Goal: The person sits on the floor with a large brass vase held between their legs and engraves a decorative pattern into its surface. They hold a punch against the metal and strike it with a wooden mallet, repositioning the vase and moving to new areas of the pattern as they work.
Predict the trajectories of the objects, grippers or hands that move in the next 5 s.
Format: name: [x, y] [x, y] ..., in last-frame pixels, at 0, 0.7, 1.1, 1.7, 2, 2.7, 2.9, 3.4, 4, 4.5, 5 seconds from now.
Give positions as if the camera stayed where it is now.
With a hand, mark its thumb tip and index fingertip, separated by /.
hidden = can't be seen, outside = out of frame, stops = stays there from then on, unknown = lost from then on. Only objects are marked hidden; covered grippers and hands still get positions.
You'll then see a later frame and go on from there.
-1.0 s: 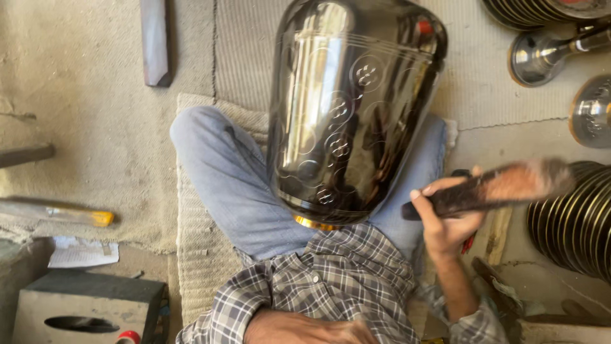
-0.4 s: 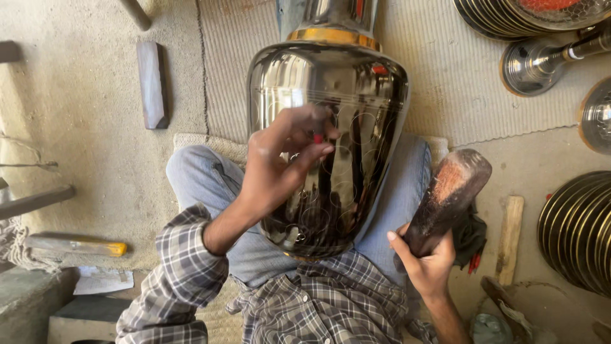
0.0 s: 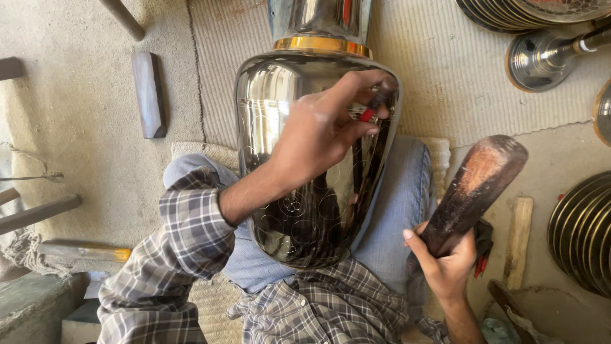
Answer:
large dark polished brass vase: [317, 143] [304, 147] [301, 145] [299, 144] stops
dark wooden mallet: [470, 198] [518, 180] [495, 127] [428, 93] [457, 103] [441, 141] [435, 139] [465, 78] [384, 103] [408, 93] [465, 65]
metal punch with red band: [370, 110] [388, 133] [374, 125] [321, 119] [351, 118] [378, 130] [373, 130] [341, 116] [332, 119] [325, 121] [352, 113]
left hand: [372, 127]/[381, 81] [371, 146]/[412, 121] [361, 128]/[390, 103] [335, 125]/[317, 95] [349, 124]/[358, 92] [363, 147]/[397, 115] [360, 146]/[393, 110] [340, 122]/[355, 91] [315, 132]/[285, 108] [333, 119]/[318, 93] [351, 119]/[361, 89]
right hand: [411, 231]/[432, 217] [452, 205]/[537, 175] [464, 181]/[498, 136] [514, 129]/[472, 90] [497, 160]/[487, 106] [445, 183]/[471, 141] [449, 174]/[465, 137] [462, 147]/[465, 79] [488, 105]/[413, 82] [489, 103]/[436, 61] [472, 131]/[468, 55]

